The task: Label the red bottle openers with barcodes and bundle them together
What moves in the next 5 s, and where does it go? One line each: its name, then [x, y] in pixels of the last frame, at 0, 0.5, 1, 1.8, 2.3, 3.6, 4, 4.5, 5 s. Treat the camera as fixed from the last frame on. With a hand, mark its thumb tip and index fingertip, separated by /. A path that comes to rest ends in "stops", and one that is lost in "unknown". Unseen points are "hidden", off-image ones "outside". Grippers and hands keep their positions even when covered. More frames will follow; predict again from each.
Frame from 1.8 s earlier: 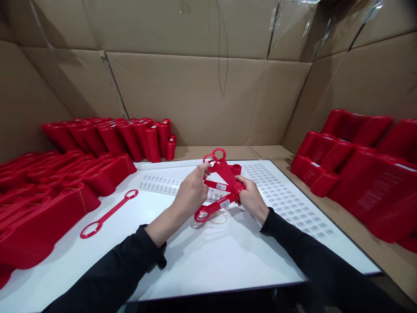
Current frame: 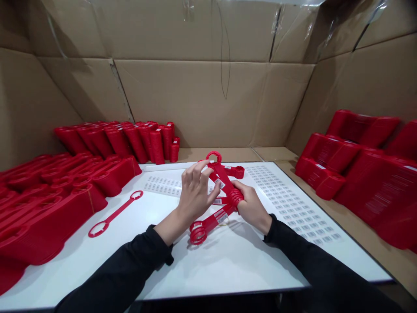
small barcode label sheet: [170, 187] [170, 187] [171, 187] [181, 182] stops
white barcode sticker: hidden hidden hidden [215, 189] [223, 186] stops
left hand: [217, 181]/[214, 170] [220, 183]/[212, 181] [213, 193]/[216, 194] [215, 189]/[215, 192] [223, 184]/[221, 189] [222, 183]/[220, 189] [220, 184]/[220, 186] [216, 185]/[222, 184] [222, 187]/[221, 181]

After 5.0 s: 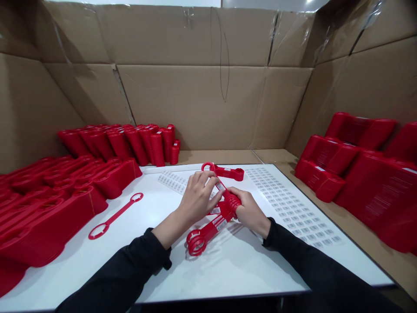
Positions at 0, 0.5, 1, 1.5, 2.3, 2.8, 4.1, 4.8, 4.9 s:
left hand: [221, 190]/[220, 184] [220, 187]/[218, 169] [224, 193]/[219, 170] [204, 172]/[202, 169] [207, 196]/[214, 193] [206, 200]/[211, 202] [219, 189]/[217, 193] [216, 182]/[210, 166] [219, 185]/[210, 165]

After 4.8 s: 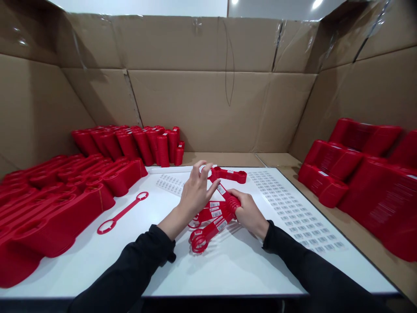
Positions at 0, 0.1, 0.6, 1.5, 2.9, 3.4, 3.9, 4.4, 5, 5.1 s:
small barcode label sheet: [179, 187] [179, 187] [179, 187] [175, 189] [172, 195] stops
left hand: [220, 183]/[214, 167] [222, 186]/[214, 166] [197, 181]/[203, 175] [205, 196]/[207, 198] [209, 200]/[213, 199] [210, 197]/[211, 201] [216, 190]/[215, 195] stops

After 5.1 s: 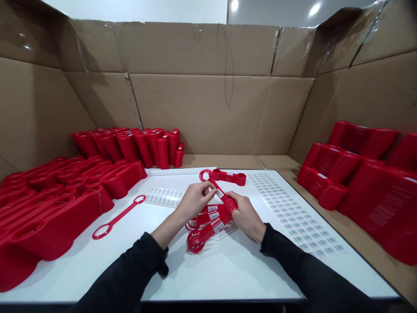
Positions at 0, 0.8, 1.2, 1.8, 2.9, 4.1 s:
left hand: [217, 191]/[215, 195] [208, 182]/[211, 176] [199, 182]/[200, 177] [203, 198]/[208, 199] [216, 190]/[215, 194] [209, 183]/[210, 174]

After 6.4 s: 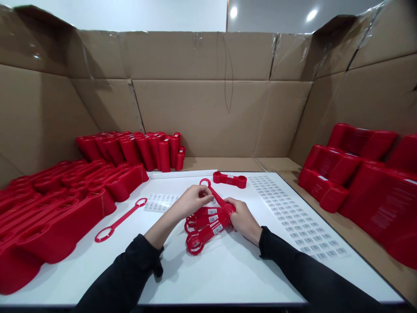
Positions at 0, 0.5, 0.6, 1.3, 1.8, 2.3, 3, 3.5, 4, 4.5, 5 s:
left hand: [213, 197]/[211, 201] [215, 192]/[212, 198] [215, 192]/[213, 198] [217, 192]/[215, 198] [216, 193]/[215, 196] [219, 195]/[207, 173] [198, 189]/[201, 182] [198, 199]/[200, 197] [198, 202]/[202, 201] stops

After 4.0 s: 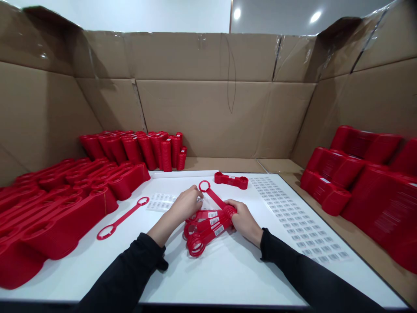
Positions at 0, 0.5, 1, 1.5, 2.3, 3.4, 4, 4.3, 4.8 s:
bunch of red bottle openers: [212, 221] [212, 221] [213, 221] [214, 220] [214, 216] [214, 219] [213, 221] [215, 219] [217, 213]
left hand: [200, 202]/[203, 201] [197, 202]/[202, 199] [198, 204]/[203, 200] [200, 201]/[201, 203] [203, 190]/[202, 193] [219, 193]/[216, 198] [214, 187]/[205, 179] [203, 180]/[203, 175] [204, 188]/[201, 191]
right hand: [231, 218]/[218, 208] [230, 217]/[218, 208] [230, 217]/[218, 208] [231, 216]/[219, 208] [231, 216]/[220, 206] [233, 214]/[220, 204] [231, 217]/[217, 203] [232, 215]/[219, 201] [236, 211]/[223, 199]

